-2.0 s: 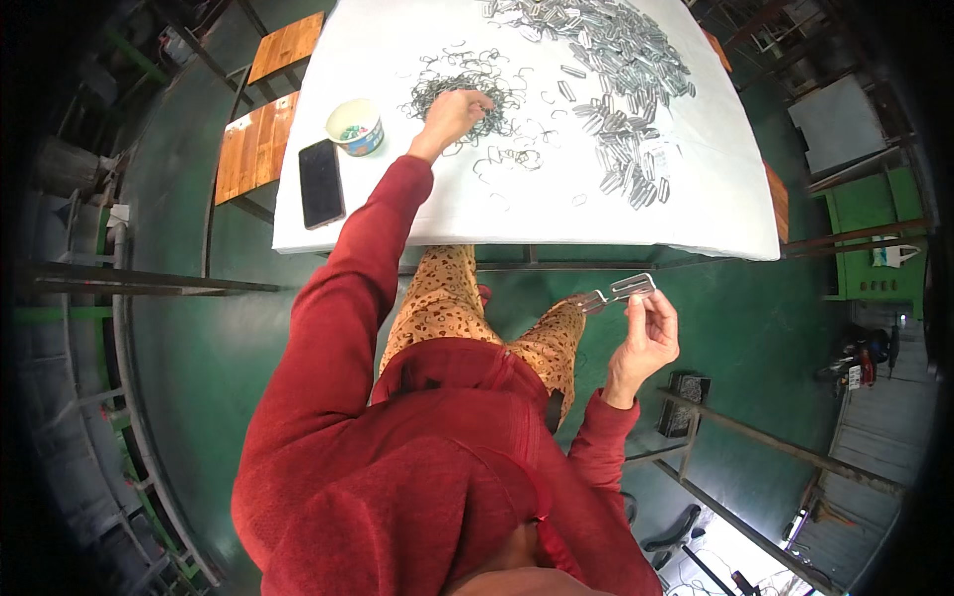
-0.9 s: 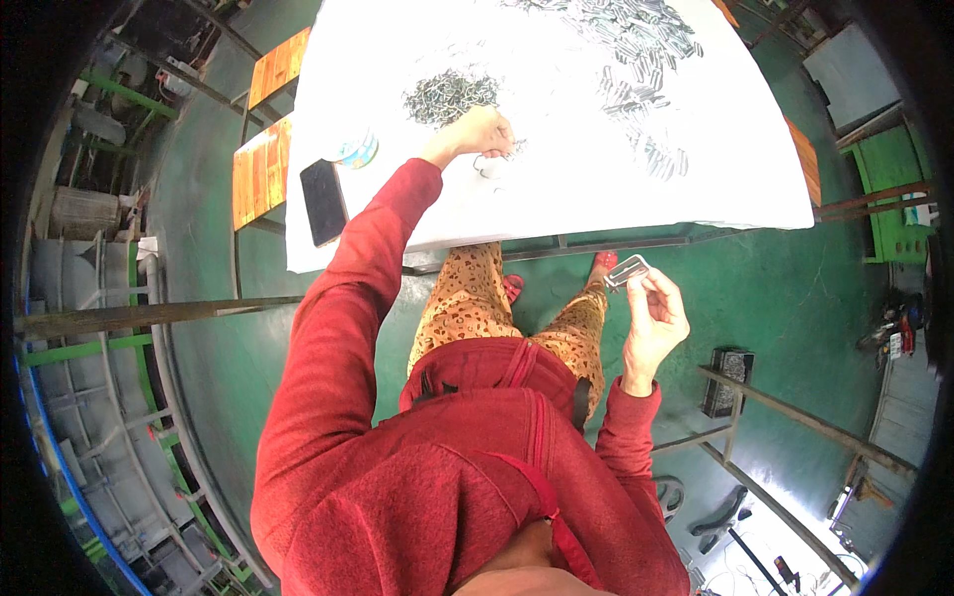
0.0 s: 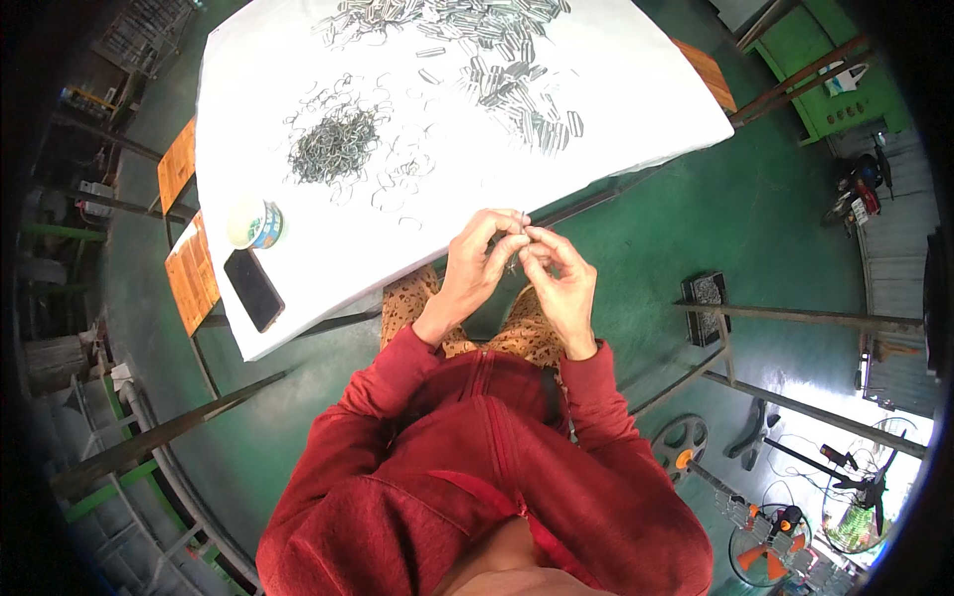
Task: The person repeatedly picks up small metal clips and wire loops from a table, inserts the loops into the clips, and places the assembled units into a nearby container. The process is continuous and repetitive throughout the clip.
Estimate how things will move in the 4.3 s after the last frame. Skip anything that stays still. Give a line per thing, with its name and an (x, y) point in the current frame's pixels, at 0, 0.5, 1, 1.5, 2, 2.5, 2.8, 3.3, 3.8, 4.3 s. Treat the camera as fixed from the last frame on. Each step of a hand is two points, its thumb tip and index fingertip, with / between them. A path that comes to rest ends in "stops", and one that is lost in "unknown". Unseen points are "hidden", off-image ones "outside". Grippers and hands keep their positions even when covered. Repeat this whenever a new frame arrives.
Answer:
chain of linked metal clips: (519, 253) (517, 253) (505, 252) (507, 259) (512, 224) (517, 235) (523, 241) (525, 241) (516, 255) (510, 263)
slotted metal clip: hidden hidden (549, 176) (515, 208) (526, 208) (534, 214) (535, 217) (542, 222) (530, 235) (516, 239)
left hand: (519, 237)/(516, 229) (518, 248)/(515, 243) (509, 245)/(508, 241) (517, 243)/(511, 239) (377, 148)/(373, 152) (385, 148)/(381, 149) (375, 163)/(377, 165) (394, 179)/(391, 177) (411, 180)/(414, 181) (513, 237)/(514, 229)
right hand: (523, 256)/(533, 226) (544, 131)/(553, 123) (547, 170)/(551, 151) (519, 209)/(527, 194) (533, 210)/(540, 201) (543, 217)/(548, 207) (546, 218)/(549, 207) (548, 227)/(553, 212) (545, 234)/(545, 221) (527, 242)/(525, 225)

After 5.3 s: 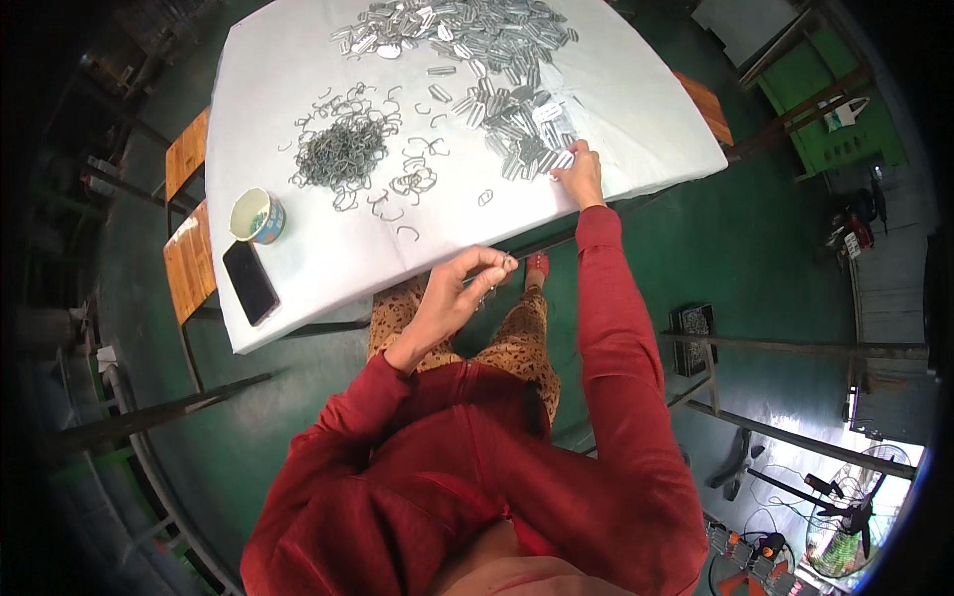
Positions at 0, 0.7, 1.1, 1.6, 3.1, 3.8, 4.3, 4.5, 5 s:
chain of linked metal clips: (490, 291) (504, 256) (503, 262) (509, 271) (506, 265) (515, 264) (512, 251) (503, 261) (489, 265)
slotted metal clip: (563, 161) (525, 231) (515, 239) (521, 252) hidden hidden hidden hidden hidden
slotted metal clip: hidden hidden hidden hidden (548, 197) (526, 213) (529, 227) (516, 228) (505, 246)
left hand: (500, 273)/(505, 269) (511, 253)/(503, 244) (498, 274)/(492, 250) (425, 170)/(421, 167) (506, 268)/(512, 263) (512, 273)/(516, 265) (508, 253)/(509, 248) (504, 262)/(502, 257) (412, 180)/(410, 170)
right hand: (560, 170)/(572, 149) (532, 239)/(540, 218) (525, 249)/(532, 226) (531, 260)/(536, 241) (553, 208)/(547, 185) (542, 209)/(536, 202) (537, 233)/(547, 216) (523, 236)/(533, 214) (516, 250)/(524, 228)

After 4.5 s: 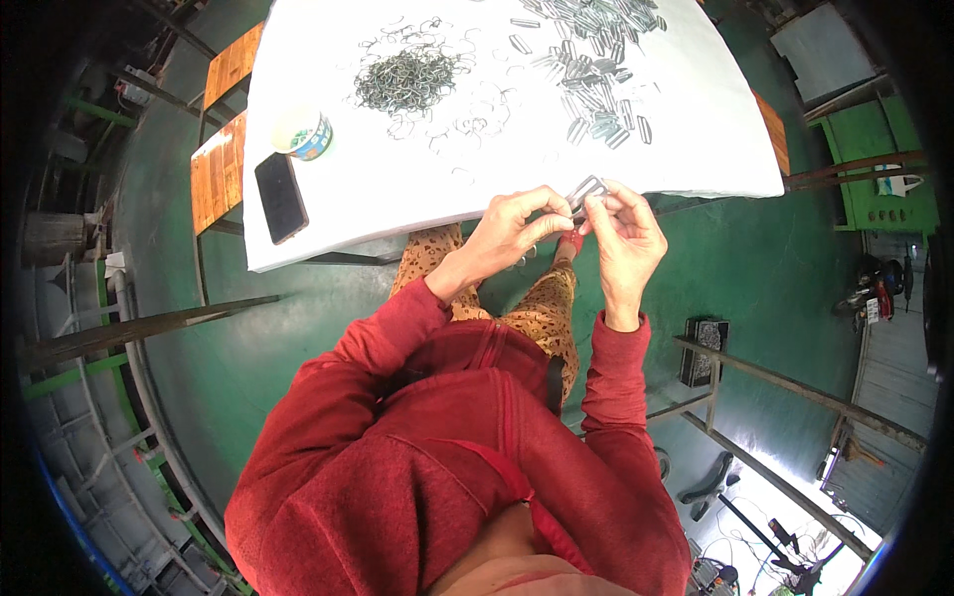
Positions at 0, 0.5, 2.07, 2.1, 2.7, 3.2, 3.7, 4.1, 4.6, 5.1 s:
chain of linked metal clips: (563, 223) (551, 225) (573, 229) (571, 230) (580, 241) (585, 233) (556, 246) (557, 253) (564, 259) (569, 257)
slotted metal clip: (586, 194) (571, 209) hidden hidden hidden hidden hidden hidden hidden hidden
slotted metal clip: hidden hidden (610, 131) (610, 131) (621, 170) (597, 213) (586, 225) (588, 234) (598, 246) (599, 241)
left hand: (563, 225)/(562, 220) (476, 121)/(475, 111) (565, 238)/(566, 231) (566, 243)/(565, 236) (577, 250)/(578, 242) (582, 245)/(577, 238) (436, 142)/(428, 147) (448, 128)/(444, 126) (501, 131)/(500, 136) (413, 169)/(420, 165)
right hand: (591, 203)/(605, 183) (582, 216)/(595, 195) (607, 143)/(626, 136) (604, 138)/(627, 131) (622, 181)/(629, 163) (601, 233)/(609, 216) (595, 244)/(600, 228) (594, 254)/(600, 242) (597, 263)/(605, 251) (597, 255)/(607, 240)

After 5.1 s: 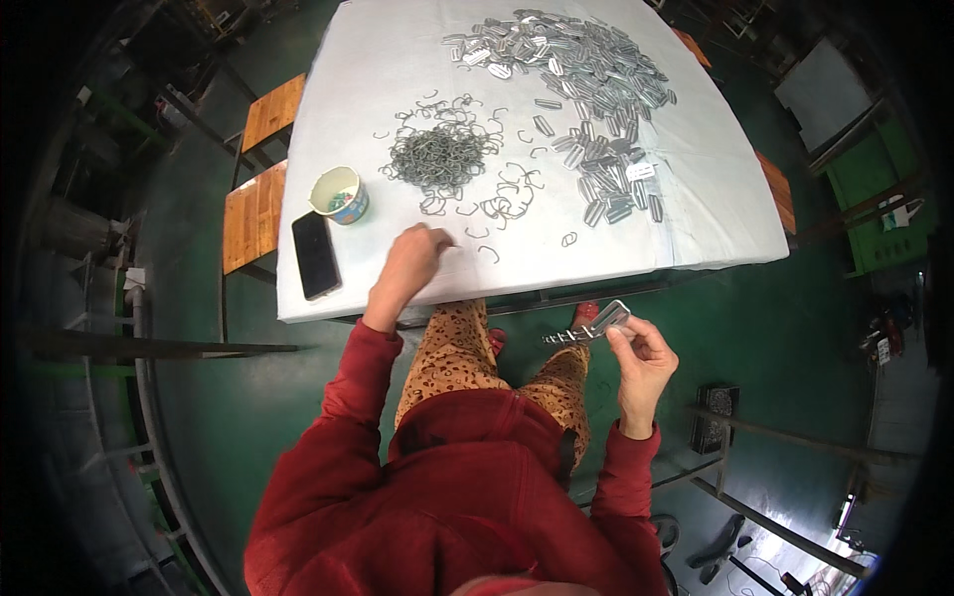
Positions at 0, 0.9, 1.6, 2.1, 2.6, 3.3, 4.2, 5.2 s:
chain of linked metal clips: (583, 331) (588, 318) (581, 325) (580, 326) (573, 331) (572, 317) (580, 296) (578, 282)
slotted metal clip: (610, 316) (614, 300) (610, 309) (607, 309) (600, 313) (595, 301) hidden hidden
slotted metal clip: hidden hidden hidden hidden hidden hidden (619, 251) (596, 260)
left hand: (441, 244)/(447, 241) (494, 189)/(491, 188) (483, 161)/(490, 146) (440, 141)/(438, 128) (433, 186)/(434, 190) (567, 260)/(572, 260) (585, 297)/(588, 295) (579, 286)/(576, 282)
right hand: (608, 329)/(618, 314) (618, 314)/(626, 300) (614, 322)/(622, 308) (612, 324)/(622, 307) (606, 328)/(616, 312) (598, 310)/(605, 297) (621, 246)/(618, 238) (597, 273)/(607, 260)

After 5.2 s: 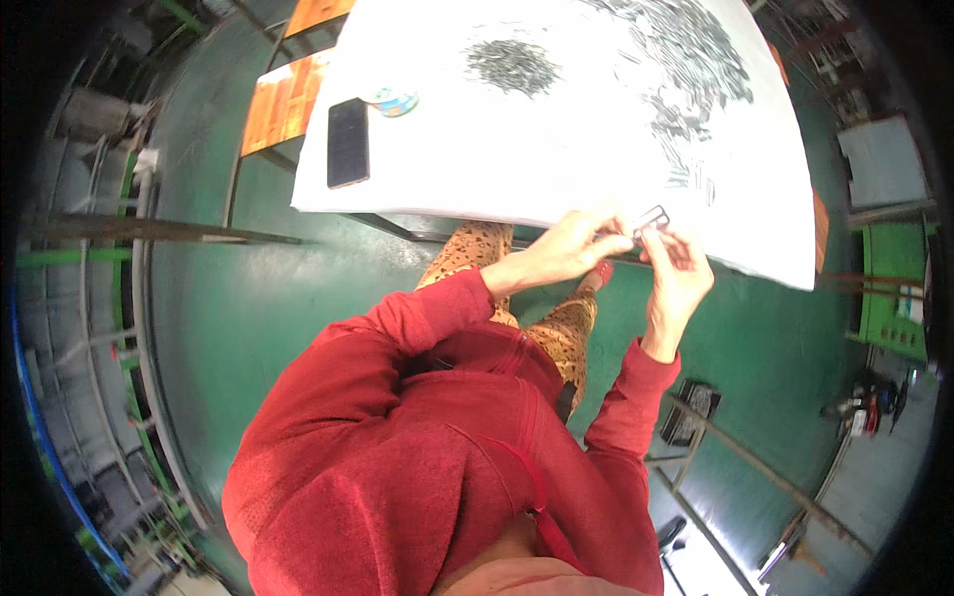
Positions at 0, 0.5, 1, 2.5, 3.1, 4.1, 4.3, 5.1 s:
chain of linked metal clips: (626, 238) (600, 239) (603, 256) (628, 282) (630, 276) (616, 269) (623, 266) (621, 249)
slotted metal clip: (650, 222) (645, 223) (648, 239) (678, 269) (672, 267) (645, 258) (657, 254) hidden
left hand: (627, 243)/(623, 238) (527, 133)/(524, 127) (489, 97)/(494, 93) (542, 89)/(547, 73) (500, 89)/(516, 63) (649, 244)/(654, 243) (658, 247)/(663, 246) (657, 237)/(655, 237)
right hand: (647, 236)/(660, 226) (650, 233)/(660, 227) (660, 246)/(665, 241) (685, 279)/(693, 274) (679, 277)/(689, 272) (654, 268)/(664, 256) (661, 262)/(673, 248) (693, 215)/(696, 204)

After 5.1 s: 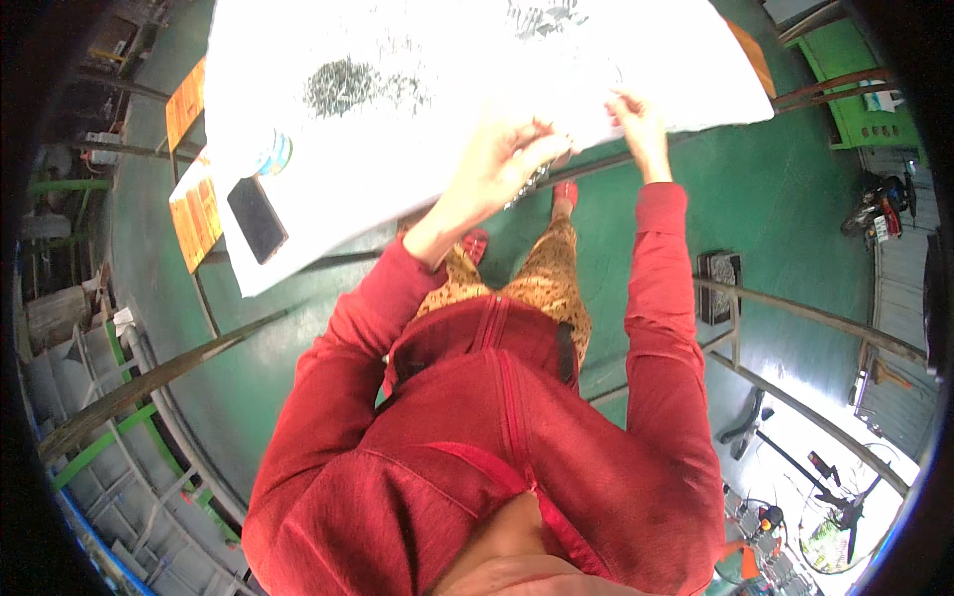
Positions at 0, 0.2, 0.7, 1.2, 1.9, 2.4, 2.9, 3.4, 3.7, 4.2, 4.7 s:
chain of linked metal clips: (532, 176) (538, 185) (551, 181) (565, 157) (525, 174) (527, 175) (523, 176) (571, 133) (697, 277) (799, 454) (787, 534)
slotted metal clip: hidden hidden (583, 85) (576, 128) (570, 137) (548, 141) (553, 141) (572, 92) (765, 158) (872, 465) (840, 569)
left hand: (562, 144)/(562, 146) (559, 159)/(561, 159) (556, 172)/(557, 172) (558, 162)/(554, 153) (512, 154)/(508, 122) (437, 70)/(431, 71) (549, 137)/(550, 128) (559, 94)/(559, 88) (756, 157)/(763, 152) (597, 194)/(604, 190) (561, 154)/(574, 150)
right hand: (612, 102)/(611, 90) (604, 91)/(612, 82) (583, 94)/(585, 78) (580, 138)/(582, 124) (574, 153)/(577, 128) (558, 156)/(563, 124) (563, 151)/(569, 115) (582, 142)/(594, 112) (747, 193)/(772, 185) (883, 480)/(891, 479) unknown

